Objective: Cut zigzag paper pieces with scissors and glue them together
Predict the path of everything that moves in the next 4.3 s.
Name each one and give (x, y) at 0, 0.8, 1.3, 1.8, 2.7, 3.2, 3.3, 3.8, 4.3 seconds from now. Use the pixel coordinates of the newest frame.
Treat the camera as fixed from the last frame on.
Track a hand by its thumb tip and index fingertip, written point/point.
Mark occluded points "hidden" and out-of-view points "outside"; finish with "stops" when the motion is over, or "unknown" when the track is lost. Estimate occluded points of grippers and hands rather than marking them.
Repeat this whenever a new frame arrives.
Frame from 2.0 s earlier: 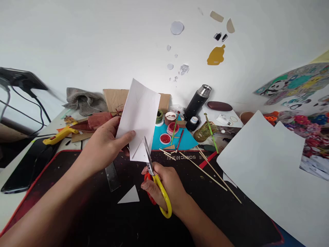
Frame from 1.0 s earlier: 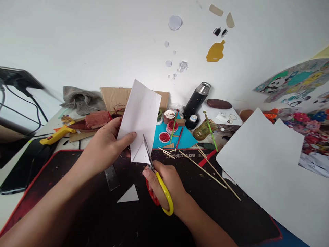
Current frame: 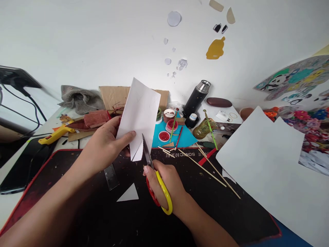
scissors with red and yellow handles: (153, 169) (151, 169) (152, 167) (167, 160) (178, 151) (177, 150) (177, 150) (160, 155) (173, 150)
white paper piece with zigzag edge: (140, 117) (140, 116) (108, 95) (134, 114) (149, 126) (139, 125) (133, 118) (120, 110) (124, 116)
small white paper triangle: hidden (140, 153) (135, 131) hidden hidden hidden hidden hidden (154, 152)
left hand: (139, 131)/(133, 128) (137, 129)/(131, 124) (119, 114)/(112, 112) (142, 129)/(135, 124) (154, 141)/(150, 134) (144, 131)/(141, 125) (139, 128)/(136, 121) (128, 118)/(125, 115) (128, 124)/(127, 119)
right hand: (144, 167)/(150, 179) (138, 172)/(141, 176) (141, 170)/(141, 174) (153, 159)/(153, 155) (168, 146)/(166, 152) (167, 147)/(166, 153) (168, 146)/(166, 153) (150, 156)/(150, 156) (165, 146)/(161, 149)

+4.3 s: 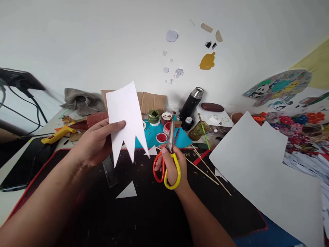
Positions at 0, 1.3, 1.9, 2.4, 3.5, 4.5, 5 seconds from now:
scissors with red and yellow handles: (170, 149) (180, 144) (173, 144) (176, 146) (171, 145) (179, 146) (178, 146)
white paper piece with zigzag edge: (126, 117) (146, 145) (141, 149) (147, 150) (131, 150) (151, 128) (146, 134)
left hand: (130, 125)/(129, 120) (153, 146)/(149, 144) (143, 150)/(144, 142) (147, 152)/(147, 151) (110, 145)/(112, 135) (144, 135)/(144, 136) (127, 121)/(126, 127)
right hand: (162, 145)/(159, 148) (176, 138)/(171, 143) (173, 140)/(164, 145) (169, 142)/(168, 151) (164, 144)/(163, 151) (173, 142)/(169, 150) (171, 142)/(168, 153)

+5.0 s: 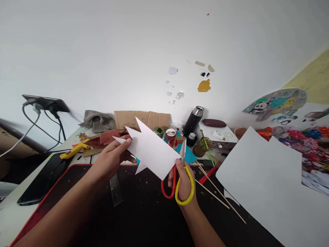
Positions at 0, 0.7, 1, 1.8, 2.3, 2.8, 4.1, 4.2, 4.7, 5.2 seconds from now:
scissors with red and yellow handles: (182, 162) (184, 161) (181, 163) (154, 180) (148, 185) (145, 188) (150, 183) stops
white paper piece with zigzag edge: (152, 150) (158, 147) (154, 148) (125, 130) (126, 132) (124, 130) (124, 130) (124, 130) (130, 134) (132, 138)
left hand: (136, 138)/(135, 143) (118, 127)/(128, 130) (153, 158)/(155, 157) (122, 131)/(120, 131) (122, 131)/(119, 131) (123, 132)/(119, 132) (123, 132)/(119, 132) (123, 132)/(118, 132) (129, 135)/(123, 136) (133, 139)/(126, 139)
right hand: (175, 158)/(173, 170) (178, 157)/(175, 168) (176, 158)/(172, 168) (154, 182)/(143, 179) (148, 200)/(134, 186) (146, 209)/(132, 187) (146, 185)/(140, 189) (140, 193)/(137, 191) (137, 195)/(139, 191) (138, 193)/(141, 191)

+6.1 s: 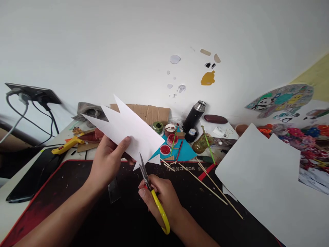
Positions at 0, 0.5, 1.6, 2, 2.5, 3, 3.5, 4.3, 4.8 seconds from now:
right hand: (138, 190)/(139, 192) (138, 190)/(140, 193) (138, 190)/(140, 194) (138, 189)/(141, 194) (139, 190)/(142, 194) (138, 190)/(143, 195) (140, 189)/(144, 195) (141, 187)/(150, 197) (141, 186)/(150, 197)

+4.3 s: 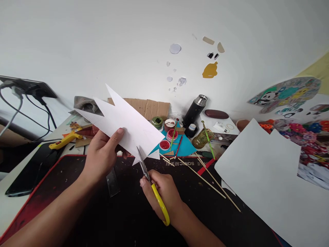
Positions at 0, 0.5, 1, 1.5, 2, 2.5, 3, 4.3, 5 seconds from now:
white paper piece with zigzag edge: (129, 126) (128, 126) (128, 125) (128, 125) (129, 126) (129, 127) (129, 126) (138, 131) (138, 131)
left hand: (126, 129)/(122, 134) (126, 128)/(123, 135) (125, 128)/(121, 133) (125, 128)/(122, 133) (126, 129)/(122, 134) (126, 128)/(123, 135) (125, 128)/(122, 134) (136, 133)/(131, 140) (135, 133)/(131, 140)
right hand: (139, 182)/(148, 191) (139, 181)/(148, 191) (128, 196)/(137, 185) (129, 195)/(138, 186) (139, 181)/(146, 189) (138, 182)/(147, 189) (128, 201)/(135, 184) (138, 180)/(143, 186) (141, 177)/(151, 189)

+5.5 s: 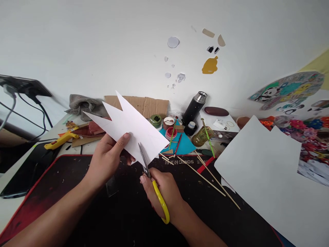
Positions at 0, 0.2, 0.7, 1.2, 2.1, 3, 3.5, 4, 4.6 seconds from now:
scissors with red and yellow handles: (148, 174) (148, 174) (148, 174) (148, 173) (147, 173) (167, 159) (171, 158) (159, 163) (137, 189)
white paper piece with zigzag edge: (135, 130) (135, 130) (135, 130) (135, 129) (134, 129) (134, 139) (147, 142) (113, 117) (114, 117)
left hand: (133, 133)/(128, 141) (132, 133)/(128, 141) (132, 133)/(127, 140) (132, 133)/(128, 140) (132, 133)/(128, 139) (131, 134)/(125, 141) (142, 144)/(139, 144) (104, 117)/(103, 123) (102, 116)/(101, 122)
right hand: (140, 177)/(152, 188) (140, 177)/(152, 188) (141, 177)/(150, 189) (142, 177)/(149, 188) (141, 178)/(151, 188) (161, 157)/(157, 166) (161, 156)/(162, 167) (156, 160)/(148, 168) (125, 205)/(125, 195)

